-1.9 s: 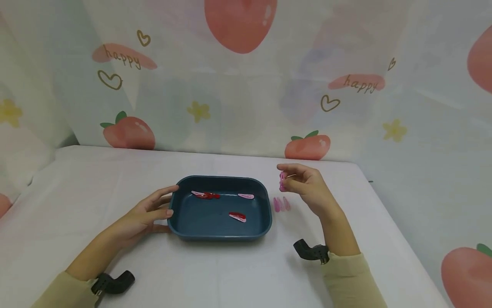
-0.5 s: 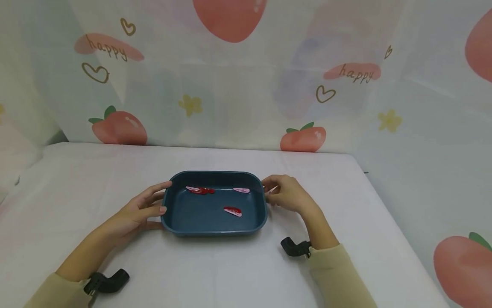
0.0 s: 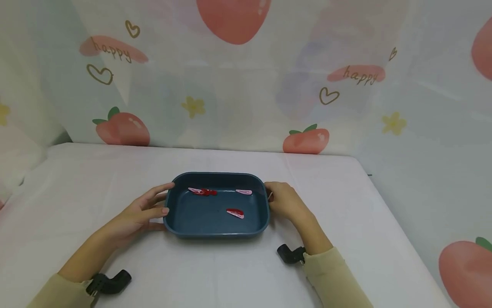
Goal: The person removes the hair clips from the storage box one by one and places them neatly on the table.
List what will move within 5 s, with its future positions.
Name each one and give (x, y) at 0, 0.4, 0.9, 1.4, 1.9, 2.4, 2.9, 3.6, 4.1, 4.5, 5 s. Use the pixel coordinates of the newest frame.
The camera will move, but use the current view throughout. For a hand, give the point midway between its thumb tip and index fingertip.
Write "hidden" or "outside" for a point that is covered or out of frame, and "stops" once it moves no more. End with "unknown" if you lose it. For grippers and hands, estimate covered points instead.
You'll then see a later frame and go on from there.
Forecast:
pink hair clip: hidden hidden (287, 179) (293, 185) (293, 197) (290, 199) stops
right hand: (272, 198) (271, 198) (291, 177) (297, 185) (297, 190) (293, 179) (256, 184) (235, 200) (234, 208) stops

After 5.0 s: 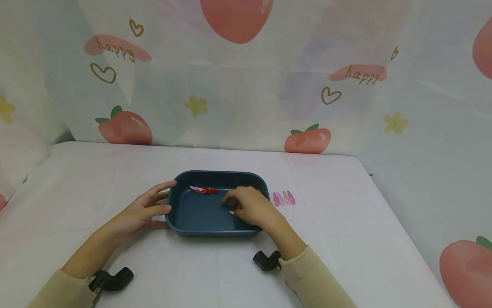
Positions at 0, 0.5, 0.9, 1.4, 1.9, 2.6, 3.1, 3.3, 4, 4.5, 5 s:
red hair clip: hidden (232, 196) (242, 195) (266, 191) (282, 184) (293, 184) (297, 192) (298, 196) stops
right hand: (237, 206) (237, 196) (246, 185) (271, 182) (287, 175) (298, 174) (302, 182) (302, 186) (302, 184) (279, 178) (250, 178)

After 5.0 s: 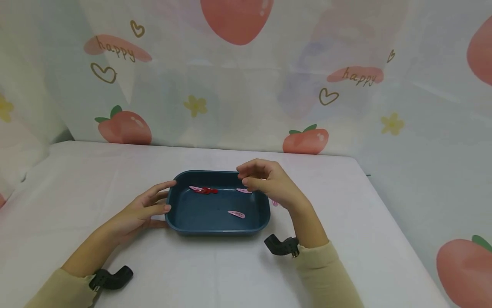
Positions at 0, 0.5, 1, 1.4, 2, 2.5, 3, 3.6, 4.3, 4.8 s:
light pink hair clip: (237, 214) (237, 214) (237, 214) hidden hidden hidden (239, 189) (266, 184) (283, 177) (293, 181)
right hand: (249, 177) (235, 192) (233, 197) (233, 205) (235, 210) (233, 201) (243, 184) (271, 175) (289, 173) (297, 174)

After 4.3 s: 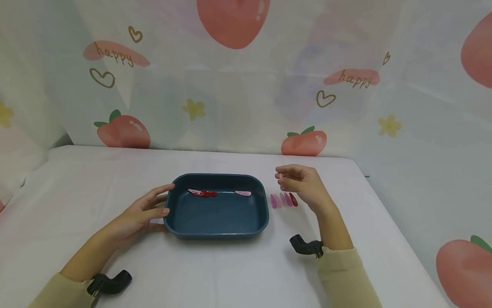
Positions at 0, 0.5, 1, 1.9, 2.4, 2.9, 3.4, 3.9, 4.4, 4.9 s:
light pink hair clip: (281, 179) (291, 182) (297, 188) (299, 196) stops
right hand: (287, 175) (295, 176) (301, 182) (304, 188) (299, 181) (266, 179) (242, 185) (235, 193) (236, 198) (235, 200)

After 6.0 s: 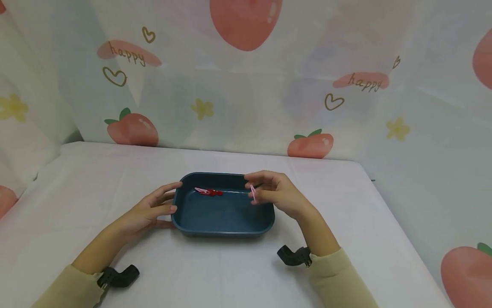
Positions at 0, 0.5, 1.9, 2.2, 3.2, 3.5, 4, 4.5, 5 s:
light pink hair clip: (254, 194) (268, 190) (302, 181) (305, 183) (308, 194) (308, 196) stops
right hand: (259, 186) (273, 183) (308, 175) (310, 176) (315, 186) (315, 187) (315, 189) (318, 189) (298, 179)

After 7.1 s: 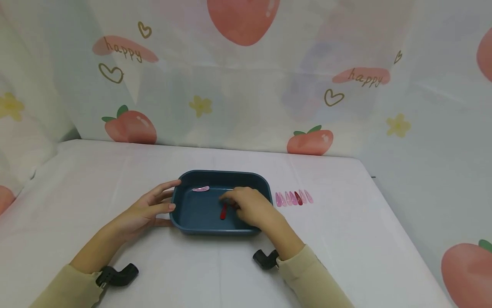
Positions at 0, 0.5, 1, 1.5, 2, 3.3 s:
red hair clip: hidden (239, 194) (253, 187) (264, 180) (274, 175) (295, 174)
right hand: (238, 202) (245, 189) (260, 180) (271, 175) (282, 171) (303, 169)

